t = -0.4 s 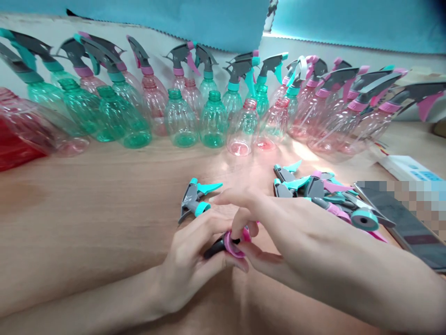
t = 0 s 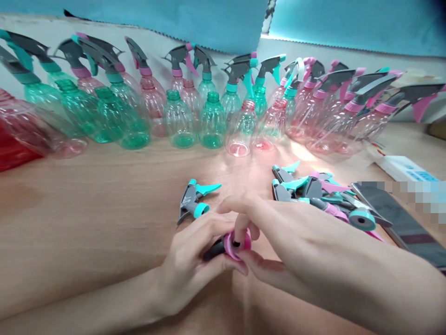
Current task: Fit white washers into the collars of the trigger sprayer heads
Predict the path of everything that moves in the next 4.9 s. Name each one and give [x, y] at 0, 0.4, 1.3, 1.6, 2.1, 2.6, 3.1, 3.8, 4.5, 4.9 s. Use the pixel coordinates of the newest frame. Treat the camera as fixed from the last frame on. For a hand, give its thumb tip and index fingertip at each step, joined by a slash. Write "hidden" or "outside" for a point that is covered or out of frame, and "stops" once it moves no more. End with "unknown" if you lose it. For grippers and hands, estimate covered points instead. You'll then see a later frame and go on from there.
white washer: [236, 244] [235, 234] hidden hidden hidden hidden hidden hidden hidden hidden
teal and gray trigger sprayer head: [192, 200] [192, 200] [192, 200] [192, 200] [220, 203] [250, 206] [250, 207] [240, 206] [235, 209] [236, 209]
white washer: hidden hidden [246, 218] [249, 219] [255, 220] [260, 221] [261, 214] [257, 215] hidden hidden
left hand: [246, 261]/[245, 239] [239, 246]/[239, 221] [316, 224]/[324, 206] [272, 200]/[276, 187] unknown
right hand: [252, 248]/[243, 248] [260, 223]/[241, 213] [338, 182]/[321, 158] [321, 208]/[314, 190] [265, 214]/[248, 204] [278, 208]/[276, 198] [263, 207]/[266, 213] [256, 216]/[260, 215] [252, 216]/[248, 211] [251, 218]/[249, 218]

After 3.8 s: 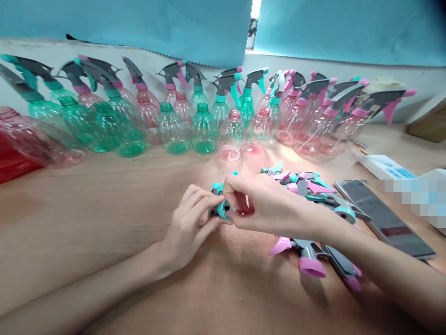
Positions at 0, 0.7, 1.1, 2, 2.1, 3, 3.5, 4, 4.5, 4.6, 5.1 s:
teal and gray trigger sprayer head: [222, 205] [218, 208] [220, 208] [221, 205] [221, 204] [223, 212] [223, 214] [224, 215] [225, 213] [226, 215] [224, 211]
white washer: [226, 208] hidden hidden [240, 198] [240, 197] [222, 210] [224, 211] [224, 213] [226, 211] stops
left hand: [219, 212]/[226, 210] [220, 213]/[226, 210] [221, 214]/[227, 210] [226, 215]/[229, 203] [228, 217]/[229, 204] [228, 220]/[227, 207] [229, 222]/[229, 207] [232, 224]/[231, 214] [232, 224]/[230, 210] [234, 227]/[232, 213] [231, 223]/[231, 203]
right hand: [239, 214]/[240, 213] [237, 215]/[231, 210] [237, 217]/[234, 217] [259, 194]/[258, 193] [257, 195]/[256, 192] [241, 208]/[239, 208] [241, 214]/[230, 206] [242, 219]/[218, 199] [238, 216]/[223, 198] [245, 218]/[226, 204] [228, 209]/[223, 189]

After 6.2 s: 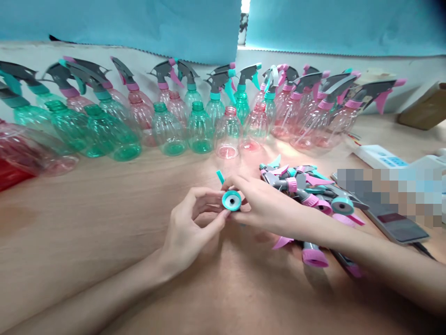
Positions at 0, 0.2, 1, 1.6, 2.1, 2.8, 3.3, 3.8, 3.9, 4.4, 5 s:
teal and gray trigger sprayer head: [231, 200] [232, 200] [319, 198] [299, 216] [299, 216] [299, 216] [299, 216] [299, 216] [299, 216] [302, 214] [289, 206]
pile of pink and teal sprayer heads: [309, 203] [309, 203] [309, 203] [309, 203] [309, 203] [309, 203] [309, 203] [309, 203] [309, 203] [314, 199] [300, 194]
left hand: [227, 214]/[221, 199] [223, 213]/[221, 203] [222, 215]/[224, 206] [228, 215]/[230, 208] [229, 235]/[231, 228] [136, 272]/[146, 265] [126, 248]/[137, 242] [183, 223]/[188, 218] [215, 214]/[217, 203] [289, 183]/[282, 158] [254, 183]/[258, 166]
right hand: [231, 214]/[223, 196] [227, 211]/[227, 210] [312, 210]/[302, 209] [288, 251]/[285, 216] [272, 236]/[269, 209] [260, 226]/[258, 216] [191, 237]/[193, 212] [320, 216]/[312, 189] [331, 230]/[326, 196] [304, 238]/[310, 193] [292, 229]/[289, 182]

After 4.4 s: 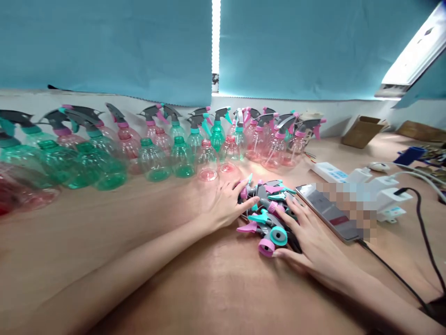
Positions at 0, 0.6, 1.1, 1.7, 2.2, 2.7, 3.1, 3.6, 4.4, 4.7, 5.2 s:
teal and gray trigger sprayer head: [270, 226] [258, 220] [252, 213] hidden hidden hidden hidden hidden hidden hidden hidden
pile of pink and teal sprayer heads: [270, 211] [257, 209] [251, 194] stops
pink and gray trigger sprayer head: hidden [228, 196] [223, 193] [211, 232] [216, 236] [216, 232] [210, 227] stops
white washer: hidden hidden [227, 192] [215, 230] [219, 235] [218, 229] [214, 225] [211, 220] [213, 216] [212, 220] [213, 221]
left hand: [257, 200]/[251, 179] [230, 202]/[233, 188] [228, 199]/[228, 188] [218, 236]/[215, 224] [220, 242]/[222, 231] [216, 236]/[218, 233] [211, 232]/[215, 225] [209, 229]/[215, 218] [218, 235]/[215, 213] stops
right hand: [274, 249]/[274, 207] [260, 240]/[257, 199] [251, 250]/[245, 211] [227, 227]/[230, 234] [226, 242]/[227, 232] [231, 241]/[231, 232] [230, 228]/[223, 225] [221, 222]/[218, 241] [220, 217]/[222, 207] [219, 219]/[216, 219] [226, 217]/[221, 221]

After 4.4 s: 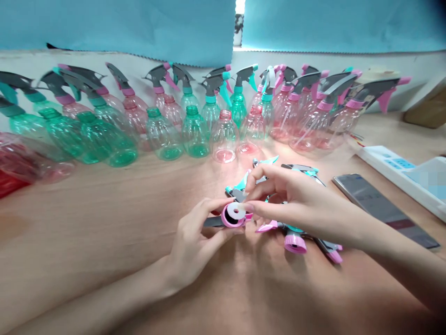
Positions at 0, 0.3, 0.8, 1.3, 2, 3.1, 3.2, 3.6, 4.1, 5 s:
pink and gray trigger sprayer head: [229, 218] [229, 220] [229, 220] [229, 222] [229, 223] [231, 224] [231, 223] [233, 222] [233, 224] [149, 201]
white washer: [236, 211] [233, 217] [234, 217] [234, 220] [233, 220] [234, 223] [234, 222] [236, 222] [235, 222] [143, 201]
left hand: [237, 229]/[236, 204] [238, 231]/[236, 208] [239, 232]/[236, 207] [237, 231]/[236, 208] [238, 229]/[238, 213] [240, 231]/[242, 223] [240, 231]/[243, 219] [239, 229]/[245, 224] [236, 229]/[238, 237] [157, 205]/[155, 192]
right hand: [246, 214]/[248, 201] [243, 217]/[238, 215] [251, 212]/[245, 217] [248, 222]/[234, 202] [246, 228]/[226, 186] [245, 227]/[223, 188] [244, 226]/[225, 188] [246, 223]/[245, 222] [247, 221]/[243, 224] [248, 215]/[239, 203]

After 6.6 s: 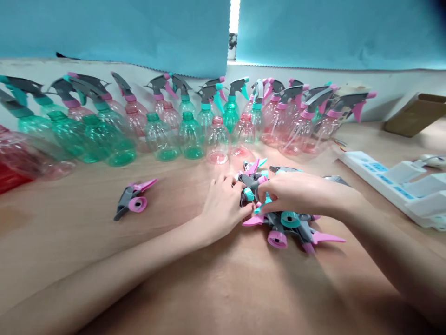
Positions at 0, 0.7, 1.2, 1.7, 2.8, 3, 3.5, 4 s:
teal and gray trigger sprayer head: [247, 195] [207, 204] [205, 210] [211, 216] [211, 212] [210, 211] [207, 209] [206, 206]
white washer: hidden [210, 203] [212, 212] [219, 222] [223, 218] [221, 217] [219, 212] [219, 206]
left hand: [252, 204]/[245, 194] [213, 211]/[210, 199] [215, 217]/[214, 204] [219, 225]/[220, 215] [216, 218]/[220, 213] [215, 217]/[220, 208] [217, 217]/[217, 201] [218, 215]/[216, 200]
right hand: [264, 208]/[267, 207] [247, 197]/[245, 197] [231, 207]/[234, 212] [227, 229]/[232, 223] [233, 224]/[226, 218] [232, 216]/[227, 211] [232, 210]/[231, 221] [227, 211]/[224, 219]

